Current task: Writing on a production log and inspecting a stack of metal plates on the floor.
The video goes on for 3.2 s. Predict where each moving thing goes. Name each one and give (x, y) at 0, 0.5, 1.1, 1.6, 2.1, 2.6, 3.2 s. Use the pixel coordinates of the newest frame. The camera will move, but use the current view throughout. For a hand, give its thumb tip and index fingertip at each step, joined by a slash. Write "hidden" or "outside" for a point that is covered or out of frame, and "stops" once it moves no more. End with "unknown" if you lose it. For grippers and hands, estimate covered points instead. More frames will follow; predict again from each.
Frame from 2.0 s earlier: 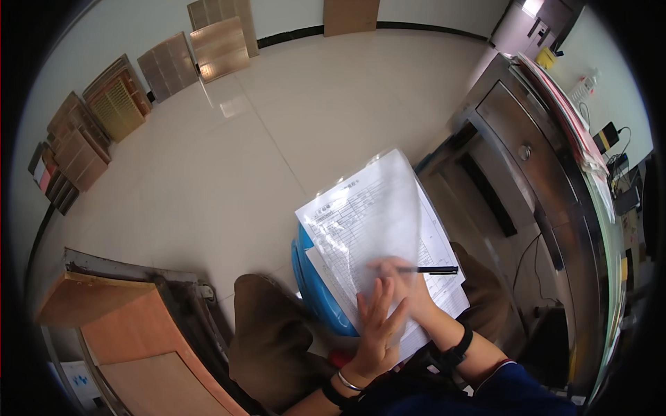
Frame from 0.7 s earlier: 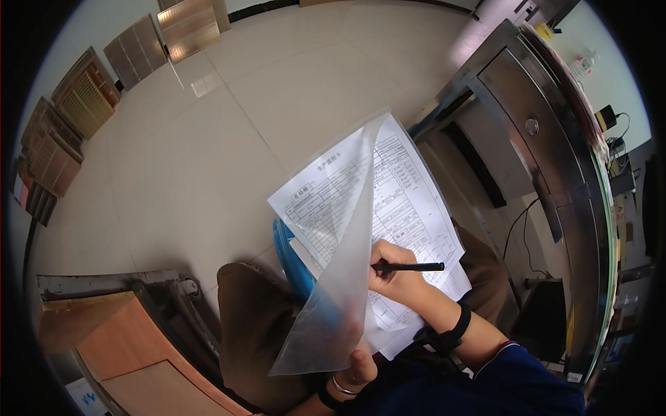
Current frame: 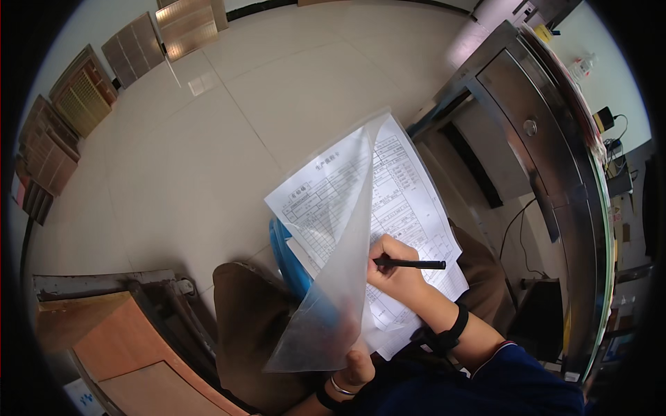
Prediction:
black pen: (410, 264) (413, 262) (417, 255) (419, 254) (449, 241) (462, 279) (478, 323)
production form in clear plastic sleeve: (363, 212) (363, 212) (363, 214) (364, 214) (361, 215) (365, 235) (377, 267)
white ruled log pad: (401, 316) (401, 316) (401, 316) (401, 316) (401, 316) (428, 320) hidden
left hand: (358, 351)/(351, 306) (360, 348)/(354, 303) (359, 346)/(354, 301) (362, 349)/(357, 303) (392, 344)/(390, 311) (364, 311)/(343, 284) (310, 286)/(288, 264)
right hand: (365, 263)/(377, 262) (367, 263)/(379, 263) (371, 260)/(382, 260) (372, 257)/(386, 257) (395, 247)/(403, 249) (448, 265)/(448, 260) (464, 304)/(463, 301)

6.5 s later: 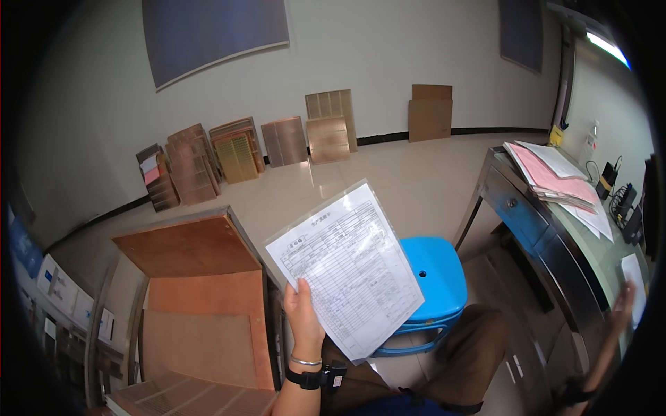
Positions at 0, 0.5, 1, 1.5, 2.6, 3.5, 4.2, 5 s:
production form in clear plastic sleeve: (346, 270) (291, 279) (135, 371) hidden outside hidden hidden hidden
blue plastic stool: (427, 279) (413, 268) (402, 262) (402, 262) (402, 262) (411, 249) (419, 231) (412, 228)
left hand: (304, 279)/(310, 267) (251, 300)/(253, 287) outside unknown

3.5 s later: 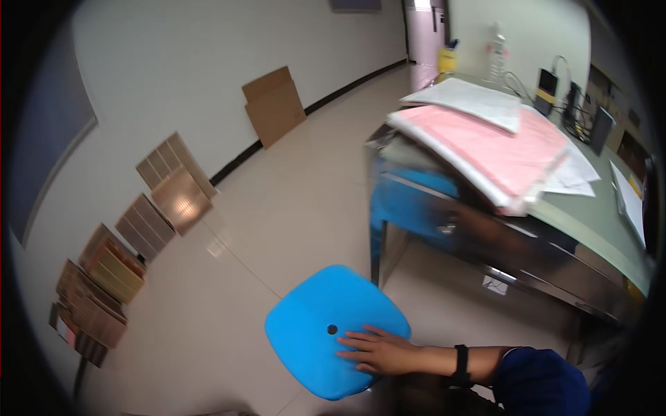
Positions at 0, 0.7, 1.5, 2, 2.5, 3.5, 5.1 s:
blue plastic stool: (333, 330) (330, 322) (316, 325) stops
stack of pink and white sleeved documents: (481, 144) (481, 144) (481, 144) (481, 144) (473, 165) (422, 22) (496, 105)
left hand: outside outside (243, 280)/(264, 278) (44, 153)/(62, 168) (329, 242)/(354, 223) (177, 226)/(213, 231) (426, 156)/(421, 167)
right hand: (358, 368)/(341, 356) (383, 379)/(375, 366) (531, 246)/(517, 253) (531, 230)/(529, 241) (513, 170)/(526, 176) (458, 190)/(449, 194) (522, 124)/(520, 122)

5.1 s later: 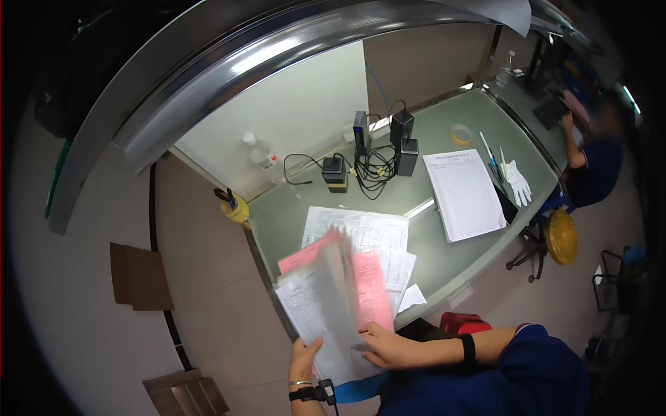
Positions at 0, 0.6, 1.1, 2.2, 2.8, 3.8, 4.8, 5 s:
stack of pink and white sleeved documents: (331, 304) (312, 324) (322, 334) outside outside outside outside outside
white sleeved form: (395, 276) (377, 291) (385, 274) (330, 373) outside outside outside outside
white sleeved form: (359, 231) (351, 244) (352, 237) (286, 363) outside outside outside outside
left hand: (323, 339)/(321, 334) (316, 358)/(311, 352) (331, 357)/(330, 352) outside outside outside outside outside
right hand: (365, 355)/(360, 340) (402, 267)/(416, 241) (409, 255)/(408, 250) (341, 357)/(334, 348) (273, 410)/(267, 402) outside outside outside

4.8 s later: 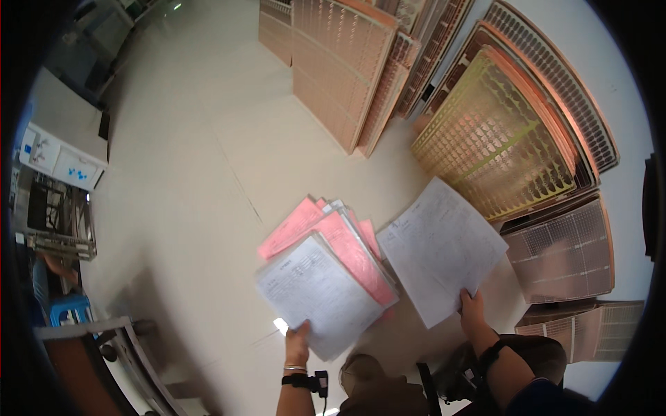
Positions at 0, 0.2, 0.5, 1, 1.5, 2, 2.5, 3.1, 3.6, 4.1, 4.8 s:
stack of pink and white sleeved documents: (325, 279) (331, 267) stops
white sleeved form: (439, 260) (421, 274) stops
white sleeved form: (444, 244) (471, 264) stops
dot-patterned copper plate: (560, 253) (560, 253) (560, 253) (558, 247) (557, 262) (544, 264) (508, 238) (487, 241) (478, 240) (480, 239) (586, 308)
left hand: (307, 323)/(304, 316) (283, 343)/(279, 337) (262, 348)/(257, 346) (264, 318)/(264, 307) (315, 335)/(316, 325) (359, 337)/(361, 326) (399, 377)/(402, 355) (344, 392)/(341, 365) (326, 374)/(325, 352) (327, 371)/(327, 350) (351, 366)/(358, 350)
right hand: (461, 290)/(464, 282) (450, 292)/(458, 285) (536, 274)/(536, 261) (596, 274)/(609, 260) (599, 274)/(608, 266) (614, 306)/(608, 306) (621, 266)/(609, 255) (628, 260)/(611, 245) stops

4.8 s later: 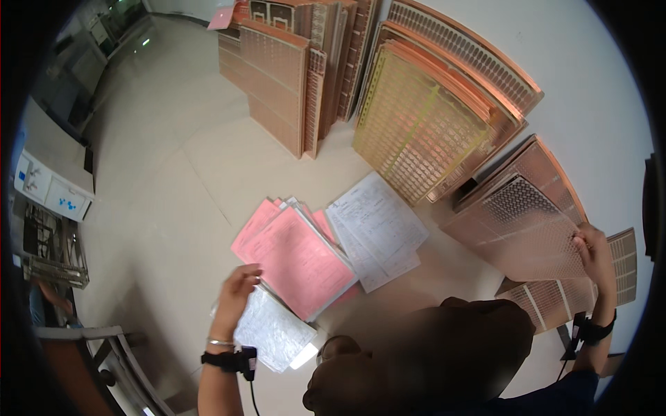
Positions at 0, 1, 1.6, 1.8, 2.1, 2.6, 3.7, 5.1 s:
white sleeved form: (373, 258) (350, 248) (336, 262) (313, 238) (377, 173) (487, 147) (545, 71) (571, 217)
dot-patterned copper plate: (515, 231) (506, 229) (509, 228) (508, 227) (518, 219) (533, 201) (548, 209) (573, 266)
bundle of copper plates: (536, 177) (536, 177) (536, 177) (536, 177) (536, 177) (536, 177) (536, 177) (529, 214)
left hand: (257, 281)/(263, 270) (333, 253)/(332, 259) (309, 277)/(309, 277) (265, 260)/(267, 255) (275, 194)/(278, 189) (392, 167)/(397, 165) (511, 67)/(498, 53) (526, 218)/(524, 217)
right hand: (576, 237)/(582, 239) (556, 236)/(557, 237) (561, 234)/(561, 230) (544, 251)/(545, 239) (545, 242)/(547, 238) (554, 203)/(561, 190) (554, 224)/(557, 207) (573, 244)/(575, 241)

